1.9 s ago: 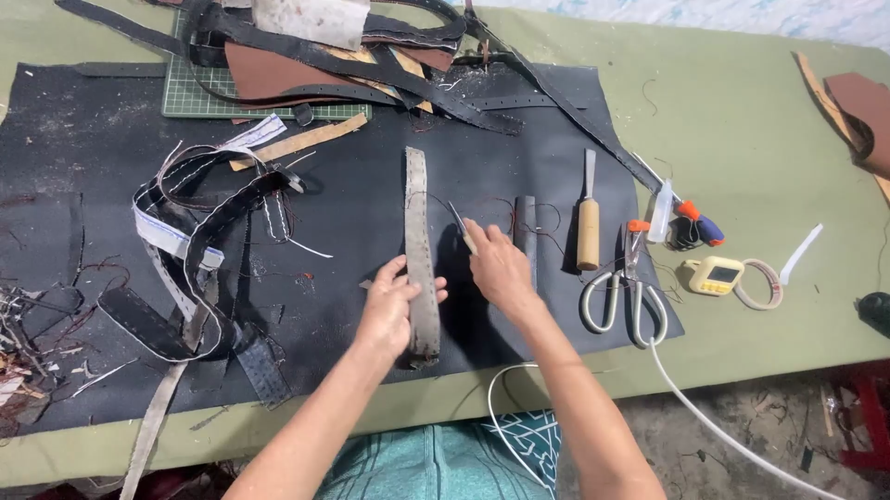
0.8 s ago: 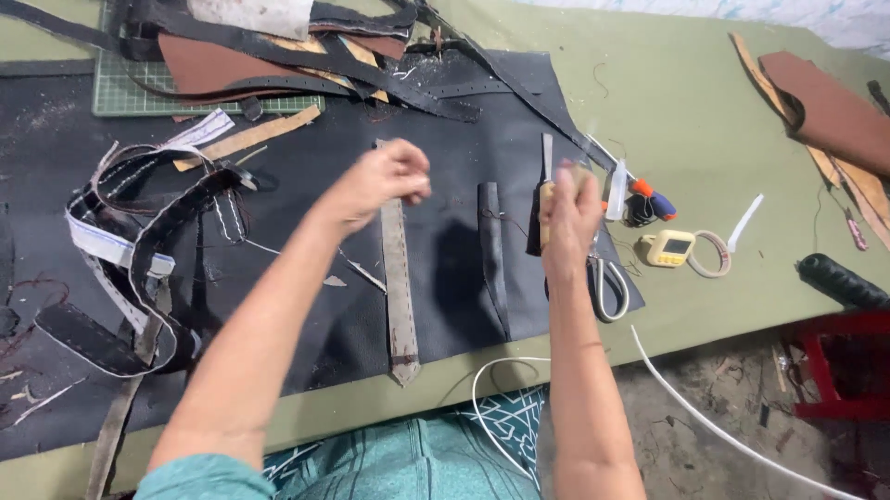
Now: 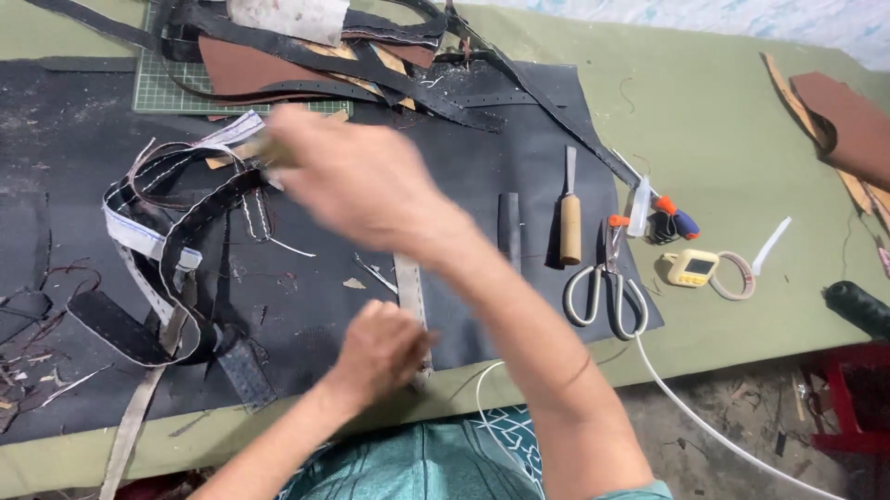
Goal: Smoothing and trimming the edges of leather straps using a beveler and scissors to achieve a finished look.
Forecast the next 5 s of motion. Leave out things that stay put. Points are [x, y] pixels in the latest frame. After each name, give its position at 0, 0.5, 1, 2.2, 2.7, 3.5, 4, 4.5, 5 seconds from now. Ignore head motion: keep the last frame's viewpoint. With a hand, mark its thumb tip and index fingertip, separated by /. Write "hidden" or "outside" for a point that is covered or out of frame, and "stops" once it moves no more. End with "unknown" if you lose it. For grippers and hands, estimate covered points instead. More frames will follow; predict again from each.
pointed leather strap with gray backing: [409, 278] [404, 252] [403, 267] [385, 262] [394, 270] [396, 267] [397, 268] stops
small wooden-handled edge beveler: [271, 149] [425, 170] [439, 217] stops
wooden-handled flat chisel knife: [570, 208] [570, 208] [570, 208] [515, 259] [448, 280] [416, 276] [412, 270] [426, 253] [408, 244]
left hand: [430, 336]/[418, 339] [432, 307]/[439, 281] [371, 225]/[368, 226] [413, 278]/[407, 271] [406, 282]/[388, 254] [406, 280]/[390, 254] [406, 280]/[388, 254] [401, 255]/[384, 228] [401, 241]/[376, 215]
right hand: [279, 176]/[268, 146] [423, 183]/[432, 170] [466, 213]/[482, 190] [520, 319]/[525, 269] [468, 315]/[466, 280] [468, 311]/[436, 279] [469, 313]/[434, 273] [460, 297]/[455, 259] [442, 282]/[432, 260]

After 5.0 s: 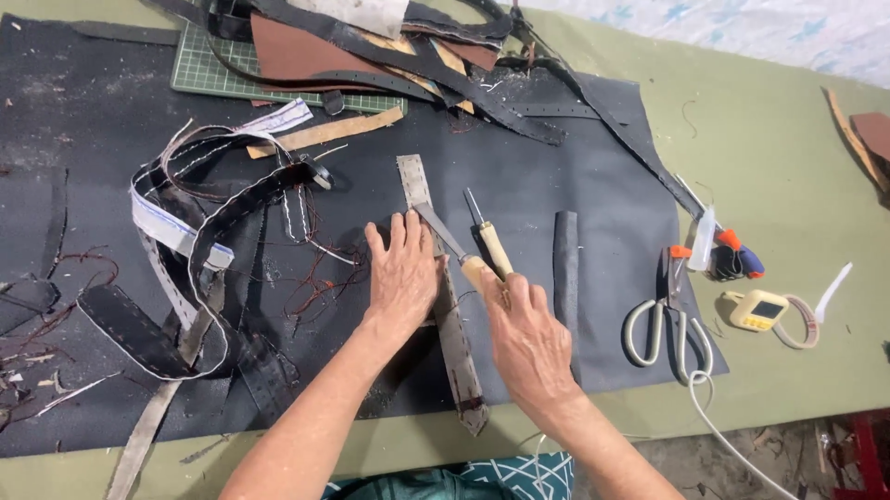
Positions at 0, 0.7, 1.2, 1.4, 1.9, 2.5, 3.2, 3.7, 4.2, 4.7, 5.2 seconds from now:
pointed leather strap with gray backing: [444, 292] [441, 292] [445, 294] [443, 292] [440, 285] [443, 284] [434, 269] [522, 211] [483, 230] [489, 263] [489, 289]
wooden-handled flat chisel knife: [473, 267] [470, 252] [464, 241] [468, 244] [580, 247] [639, 243] [642, 253] stops
left hand: [446, 257]/[421, 227] [445, 257]/[423, 228] [447, 258]/[425, 226] [445, 257]/[424, 227] [424, 270]/[447, 241] [441, 306]/[439, 303] [324, 206]/[316, 192] [530, 236]/[518, 230] [493, 185]/[489, 187] [494, 224]/[495, 229] [504, 254]/[503, 256]
right hand: [500, 310]/[490, 285] [491, 295]/[488, 261] [487, 282]/[478, 251] [488, 286]/[484, 252] [585, 297]/[603, 261] [631, 281]/[655, 257] [493, 387]/[470, 353] [544, 207]/[563, 159] [504, 171]/[499, 171] [508, 214]/[506, 215] [505, 230]/[504, 238]

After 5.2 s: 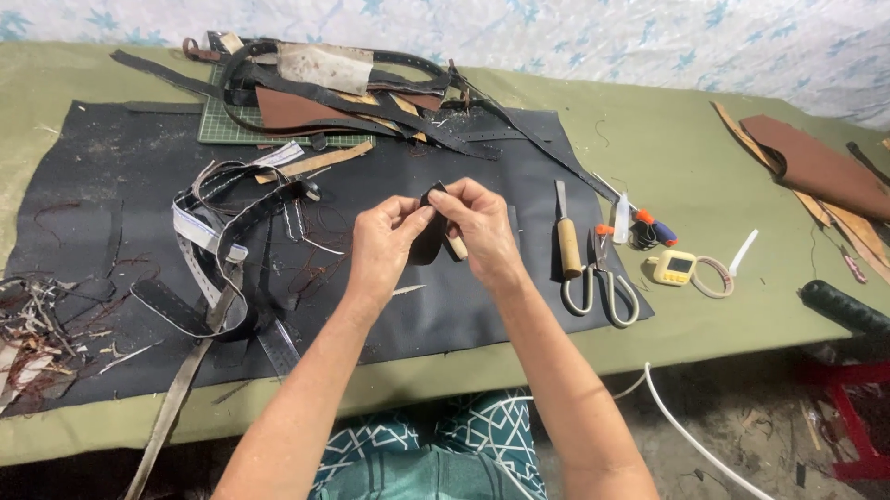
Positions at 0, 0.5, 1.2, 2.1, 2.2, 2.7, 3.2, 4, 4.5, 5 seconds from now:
pointed leather strap with gray backing: [428, 236] [422, 119] [376, 88] [441, 82] [442, 115] [431, 195] [428, 116] [362, 157] [425, 223] [411, 214]
left hand: [433, 207]/[434, 211] [418, 40]/[413, 43] outside [433, 17]/[429, 27] [444, 40]/[441, 46] [460, 128]/[463, 126] [435, 17]/[443, 23] [291, 76]/[296, 76] [431, 179]/[429, 175] [442, 174]/[439, 165]
right hand: [433, 194]/[435, 201] [416, 194]/[403, 171] [449, 228]/[447, 242] [457, 173]/[449, 138] [435, 172]/[435, 176] [470, 129]/[468, 129] [425, 217]/[414, 194] [473, 235]/[478, 240] [464, 242]/[466, 219] [429, 135]/[435, 152]

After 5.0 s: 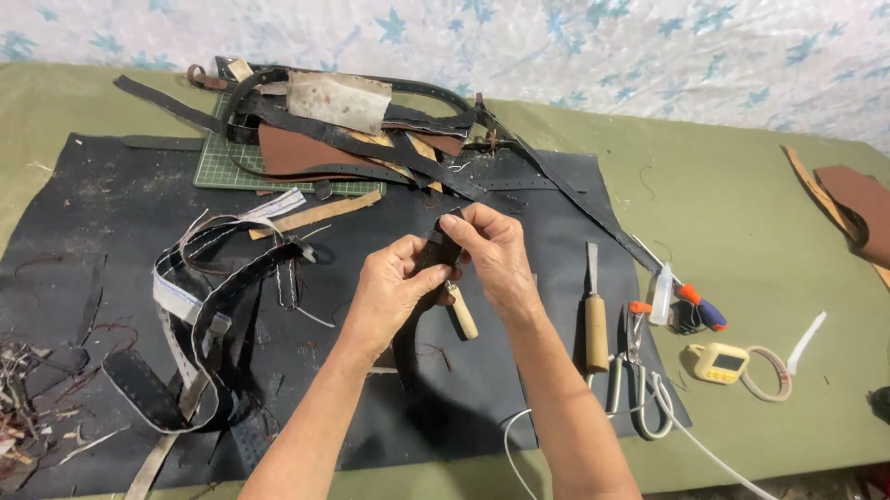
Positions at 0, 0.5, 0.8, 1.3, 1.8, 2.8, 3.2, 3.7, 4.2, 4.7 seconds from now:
pointed leather strap with gray backing: [413, 312] [424, 303] [423, 306] [428, 304] [457, 331] [441, 367] [438, 376] [449, 330] [395, 339] [416, 338]
left hand: [454, 267]/[451, 254] [457, 235]/[460, 239] [446, 237]/[459, 244] [433, 237]/[445, 252] [476, 304]/[487, 323] [448, 372]/[444, 370] [436, 378]/[436, 374] [450, 346]/[434, 326] [376, 302]/[389, 286] [406, 308]/[410, 300]
right hand: [442, 220]/[448, 238] [462, 212]/[463, 230] [462, 218]/[463, 236] [564, 123]/[566, 84] [485, 281]/[481, 286] [508, 304]/[490, 317] [490, 299]/[486, 316] [452, 317]/[453, 330] [467, 276]/[465, 260] [425, 309]/[423, 304]

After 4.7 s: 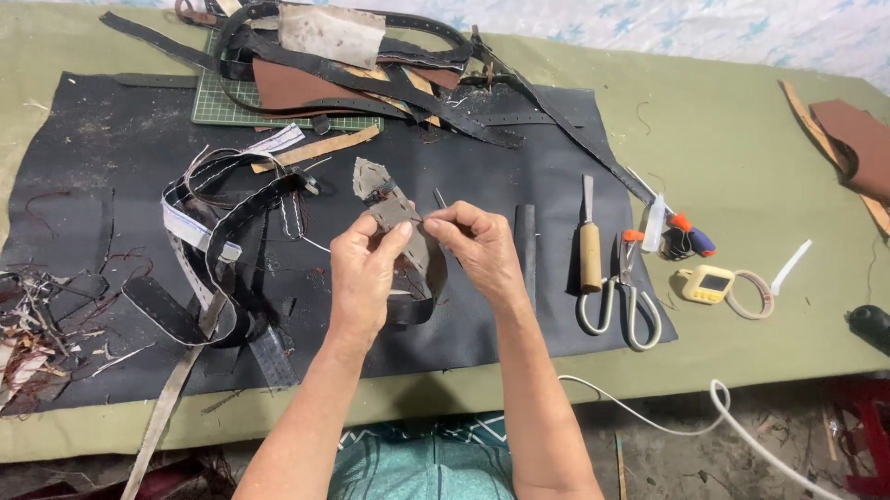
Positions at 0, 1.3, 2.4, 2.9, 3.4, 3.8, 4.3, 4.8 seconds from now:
pointed leather strap with gray backing: [420, 253] [355, 181] [443, 197] [447, 193] [577, 173] [413, 230] [455, 216] [367, 129]
left hand: [410, 225]/[413, 219] [257, 102]/[255, 105] [396, 294]/[387, 293] [258, 268]/[263, 252] [206, 252]/[217, 232] [381, 252]/[401, 192] [387, 180]/[411, 160] [322, 26]/[325, 80]
right hand: [428, 224]/[425, 221] [463, 224]/[476, 240] [498, 198]/[489, 194] [510, 198]/[502, 190] [631, 205]/[647, 194] [456, 220]/[454, 208] [455, 224]/[448, 205] [535, 209]/[529, 206]

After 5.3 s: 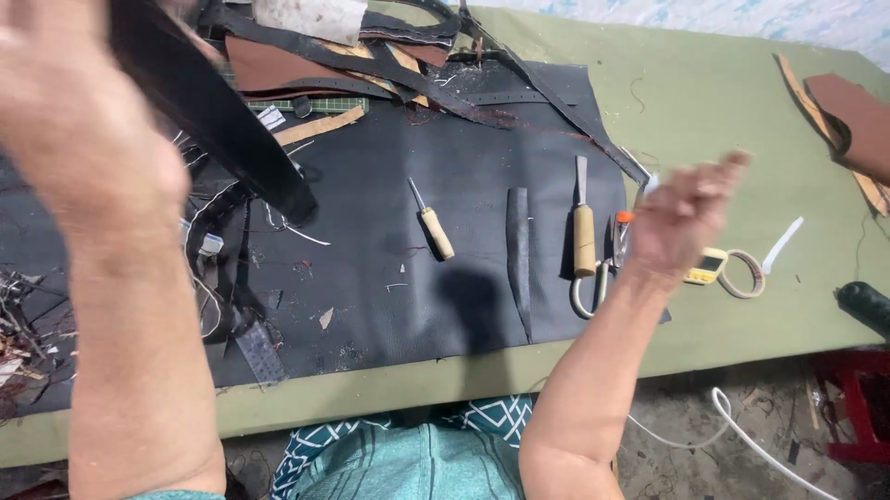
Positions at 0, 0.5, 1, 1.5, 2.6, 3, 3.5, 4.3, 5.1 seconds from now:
pointed leather strap with gray backing: [216, 118] [405, 251] [419, 260] stops
scissors with white loop handles: [612, 271] [612, 271] [618, 265] [642, 264] [503, 261] [524, 266] [649, 231] [496, 254] [513, 249]
tapered black leather strip: [519, 261] [519, 261] [519, 261] [526, 232] [440, 224] [470, 236] [386, 209] [330, 252] [381, 220]
left hand: outside [399, 168]/[390, 158] [498, 233]/[494, 207] [508, 235]/[505, 225] [442, 221]/[438, 221] [396, 216]/[399, 217] [383, 226]/[382, 213] [377, 258]/[370, 251] [383, 245]/[404, 224]
right hand: [711, 168]/[744, 153] [607, 227]/[614, 212] [591, 283]/[630, 254] [613, 273]/[639, 259] [457, 290]/[476, 251] [464, 302]/[471, 266] [553, 257]/[558, 240] [498, 271]/[515, 253] [510, 281]/[529, 267]

